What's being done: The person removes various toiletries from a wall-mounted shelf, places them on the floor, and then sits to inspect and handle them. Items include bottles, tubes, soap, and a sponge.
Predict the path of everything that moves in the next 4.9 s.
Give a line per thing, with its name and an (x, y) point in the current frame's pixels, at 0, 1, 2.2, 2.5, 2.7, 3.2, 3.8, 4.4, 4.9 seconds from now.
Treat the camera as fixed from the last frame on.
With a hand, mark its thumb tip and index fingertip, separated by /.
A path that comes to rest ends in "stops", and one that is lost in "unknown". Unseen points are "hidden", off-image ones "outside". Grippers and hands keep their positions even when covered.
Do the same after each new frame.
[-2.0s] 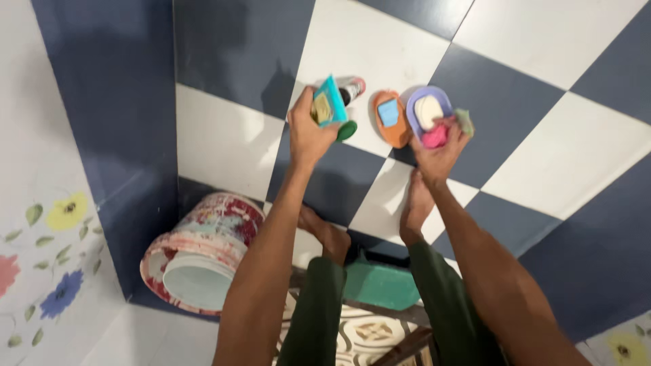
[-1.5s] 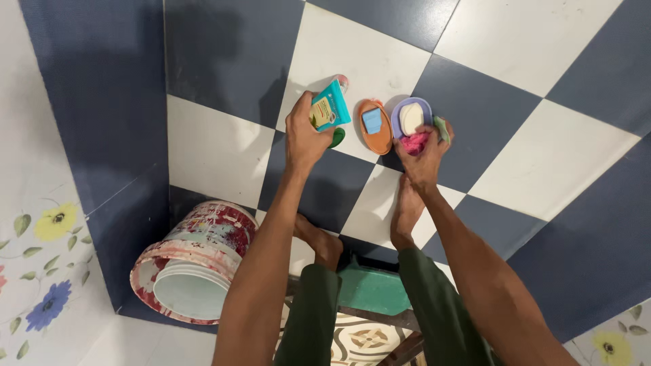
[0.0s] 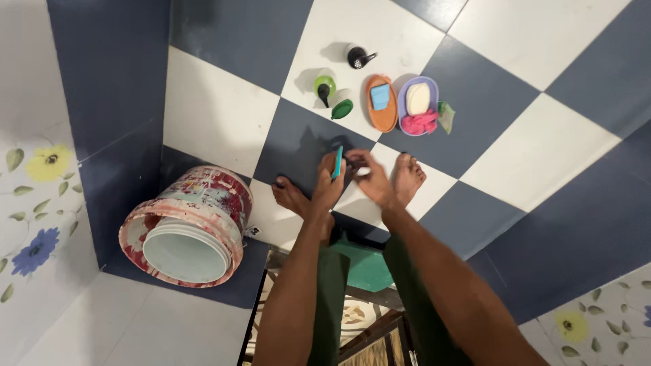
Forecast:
left hand: (344, 162)/(342, 157) (332, 157)/(336, 141) unknown
right hand: (347, 175)/(349, 153) (354, 144)/(354, 132) outside unknown

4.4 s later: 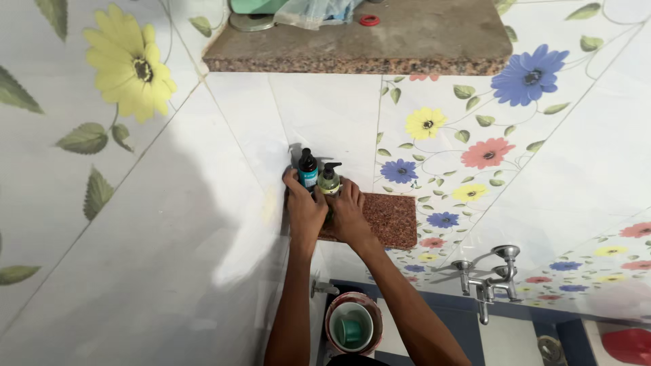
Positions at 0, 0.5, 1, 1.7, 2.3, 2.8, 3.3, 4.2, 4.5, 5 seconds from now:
dark pump bottle with teal label: (308, 173) (314, 175) (345, 184) (546, 326) outside outside outside outside stops
pale green pump bottle: (329, 182) (335, 181) (365, 190) (560, 352) outside outside outside outside stops
green wrapped soap bar: hidden hidden (347, 218) (497, 346) outside outside outside outside stops
left hand: (317, 188)/(295, 170) (326, 187)/(314, 182) (353, 197)/(343, 188) (562, 348)/(559, 313) outside outside outside outside outside outside
right hand: (319, 227)/(318, 190) (313, 226)/(325, 183) (337, 235)/(347, 202) (510, 364)/(539, 343) outside outside outside outside outside outside

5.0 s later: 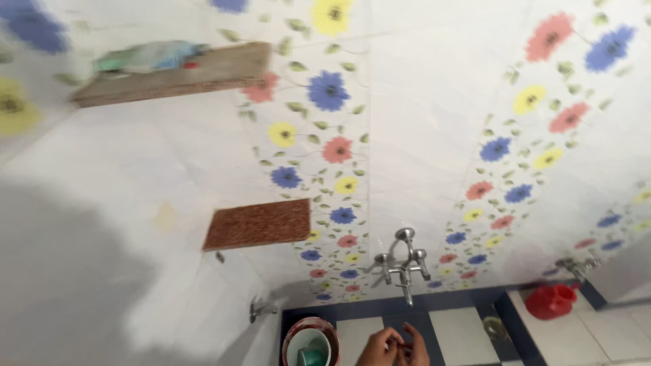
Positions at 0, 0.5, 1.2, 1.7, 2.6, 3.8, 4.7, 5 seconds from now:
left hand: (398, 340)/(403, 342) (355, 350)/(357, 348) (384, 351)/(391, 354) outside outside outside outside outside
right hand: (398, 338)/(407, 316) (355, 358)/(356, 337) (387, 354)/(386, 336) outside/(414, 352) outside/(438, 364) outside outside outside

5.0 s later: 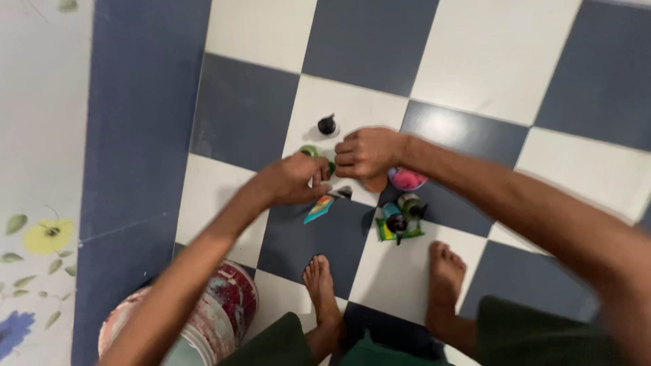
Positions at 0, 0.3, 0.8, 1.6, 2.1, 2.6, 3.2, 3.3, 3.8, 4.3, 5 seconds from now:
dark pump bottle with teal label: (394, 219) (394, 219) (394, 219) (378, 233) (355, 233) (308, 246) (316, 237) (318, 241) (322, 239) (329, 238) (331, 238)
left hand: (326, 192)/(323, 181) (320, 230)/(317, 214) (343, 280)/(348, 262) (342, 284)/(354, 259) (361, 305)/(358, 258) outside outside/(295, 356) outside outside/(309, 357) outside/(319, 350) outside/(320, 356)
right hand: (352, 174)/(348, 170) (355, 187)/(354, 184) (414, 260)/(365, 252) (394, 268)/(368, 269) (355, 319)/(328, 309) outside/(296, 344) outside/(326, 340) outside/(325, 340) outside/(326, 334) stops

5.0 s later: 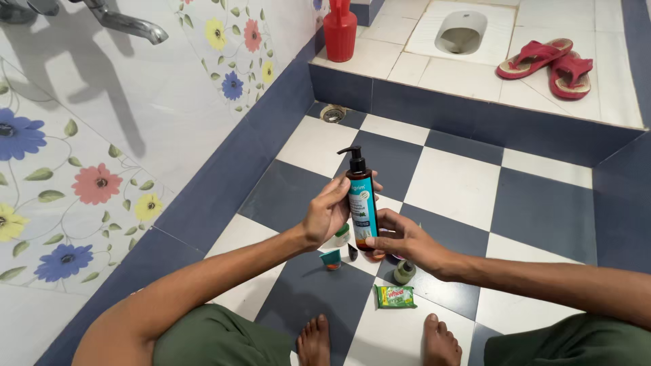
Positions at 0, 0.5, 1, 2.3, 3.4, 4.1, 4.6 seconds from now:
dark pump bottle with teal label: (362, 203) (363, 204) (365, 204) (370, 204) (371, 213) stops
left hand: (345, 177)/(372, 174) (345, 178)/(371, 173) (346, 177)/(372, 174) (354, 190)/(368, 168) stops

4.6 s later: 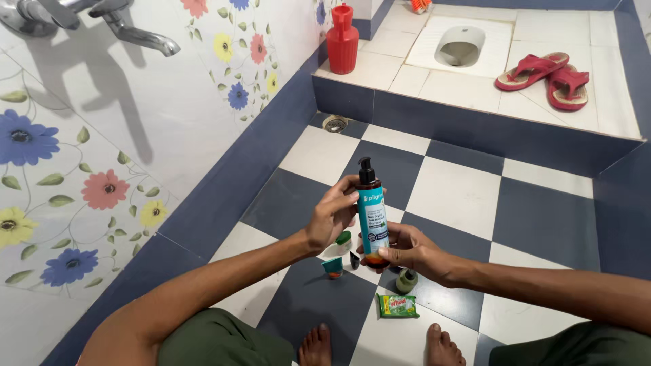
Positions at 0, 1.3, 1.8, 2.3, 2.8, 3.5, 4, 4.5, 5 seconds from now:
light green face wash tube: hidden (425, 245) (425, 240) (443, 214) (418, 182) (396, 224) (398, 225) (405, 229) (425, 229)
dark pump bottle with teal label: (372, 219) (453, 255) (448, 268) (441, 270) (422, 279) stops
left hand: (355, 194)/(373, 183) (395, 253)/(399, 252) (423, 240)/(428, 238) (441, 204)/(440, 202) (413, 159)/(412, 153) (371, 184)/(398, 179) (380, 206)/(420, 204) (387, 208)/(428, 211) (406, 207)/(448, 221)
right hand: (378, 253)/(363, 243) (438, 273)/(446, 258) (431, 283)/(438, 269) (428, 290)/(437, 265) (426, 221)/(418, 199) (401, 227)/(385, 220) (413, 230)/(394, 236) (422, 234)/(400, 241) (441, 237)/(419, 242)

